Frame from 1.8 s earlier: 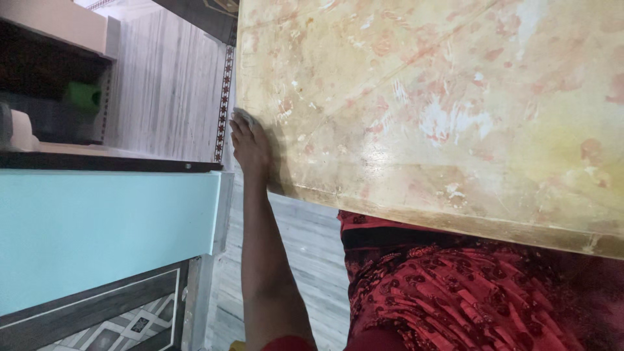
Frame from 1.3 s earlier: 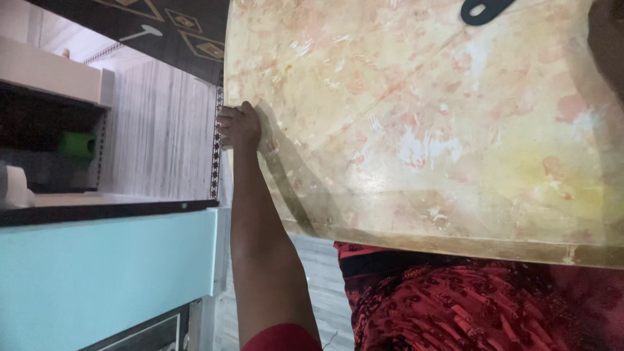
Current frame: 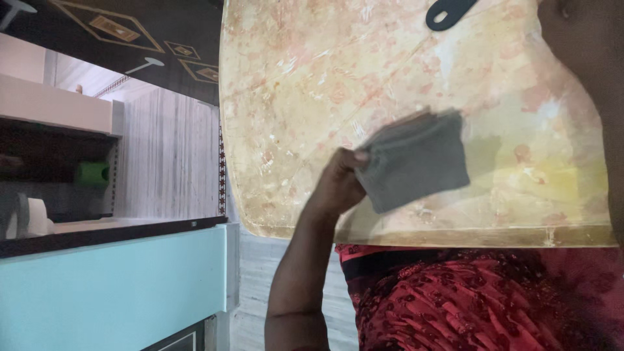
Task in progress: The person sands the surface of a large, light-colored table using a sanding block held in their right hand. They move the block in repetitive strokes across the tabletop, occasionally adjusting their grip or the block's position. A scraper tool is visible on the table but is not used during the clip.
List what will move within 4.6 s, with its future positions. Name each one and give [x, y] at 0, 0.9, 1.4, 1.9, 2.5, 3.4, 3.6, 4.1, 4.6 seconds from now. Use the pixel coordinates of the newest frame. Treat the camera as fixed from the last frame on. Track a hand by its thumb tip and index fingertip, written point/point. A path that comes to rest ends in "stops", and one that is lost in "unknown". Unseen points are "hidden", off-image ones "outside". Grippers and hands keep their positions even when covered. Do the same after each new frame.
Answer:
folded gray sandpaper: [414, 161] [320, 83] [465, 201] [280, 110] [404, 97] [373, 119] [502, 41] [383, 97] outside
black-handled metal scraper: [451, 12] [451, 12] [451, 12] [451, 12] [451, 12] [451, 12] [451, 12] [451, 12] outside
left hand: [369, 156]/[398, 139] [352, 89]/[334, 62] [488, 240]/[500, 188] [314, 105]/[290, 85] [445, 88]/[429, 60] [354, 85]/[353, 76] [361, 87]/[353, 73] [356, 92]/[355, 74] [353, 92]/[349, 70]
right hand: [558, 12]/[562, 23] [548, 6]/[551, 10] unknown

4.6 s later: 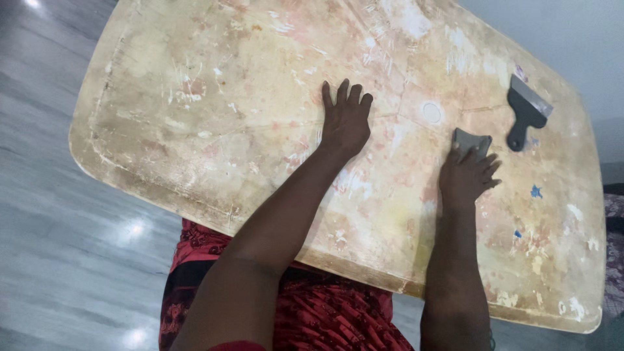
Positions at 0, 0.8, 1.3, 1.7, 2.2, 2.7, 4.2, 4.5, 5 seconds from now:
folded gray sandpaper: [471, 151] [384, 109] [391, 85] [494, 126] [352, 213] [442, 243] [577, 284] [434, 177] [379, 149]
left hand: [359, 117]/[367, 99] [373, 100]/[363, 79] [383, 102]/[364, 67] [385, 106]/[365, 72] [380, 106]/[359, 80] [382, 113]/[364, 98] [384, 115]/[371, 97] [387, 96]/[368, 74] [408, 168]/[398, 133]
right hand: [453, 147]/[475, 146] [380, 139]/[392, 114] [388, 107]/[397, 88] [469, 121]/[482, 115] [350, 244]/[364, 203] [418, 259]/[441, 249] [550, 246]/[559, 269] [403, 192]/[432, 184] [441, 156]/[450, 142]

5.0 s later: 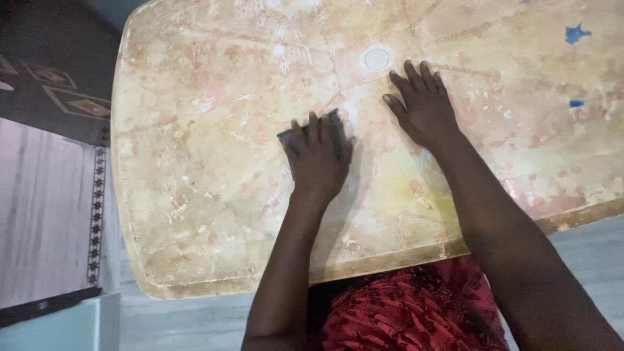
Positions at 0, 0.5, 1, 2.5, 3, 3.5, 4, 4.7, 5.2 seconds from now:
folded gray sandpaper: [313, 142] [315, 67] [299, 68] [269, 85] [313, 174] [301, 123] [284, 105] [323, 174] [273, 110]
left hand: [351, 140]/[324, 114] [355, 89]/[335, 57] [338, 88]/[318, 58] [310, 100]/[285, 74] [342, 193]/[330, 162] [275, 119]/[270, 113] [309, 108]/[292, 82] [351, 206]/[348, 161] [233, 113]/[241, 96]
right hand: [388, 98]/[394, 73] [380, 99]/[399, 64] [382, 104]/[398, 69] [387, 104]/[400, 73] [389, 103]/[401, 72] [386, 105]/[398, 75] [387, 105]/[401, 74] [389, 103]/[403, 75] [393, 97]/[406, 69]

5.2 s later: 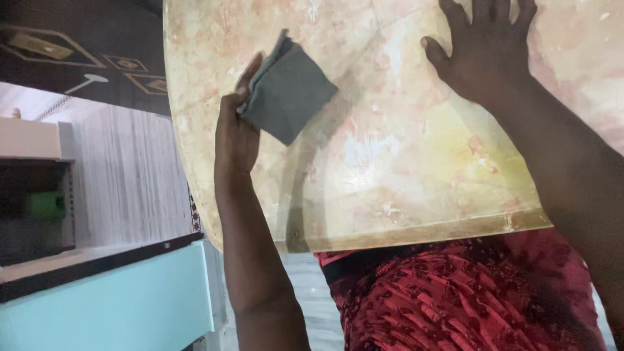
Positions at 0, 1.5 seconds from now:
folded gray sandpaper: [288, 90] [310, 104]
left hand: [244, 102]/[256, 81] [331, 101]/[315, 70]

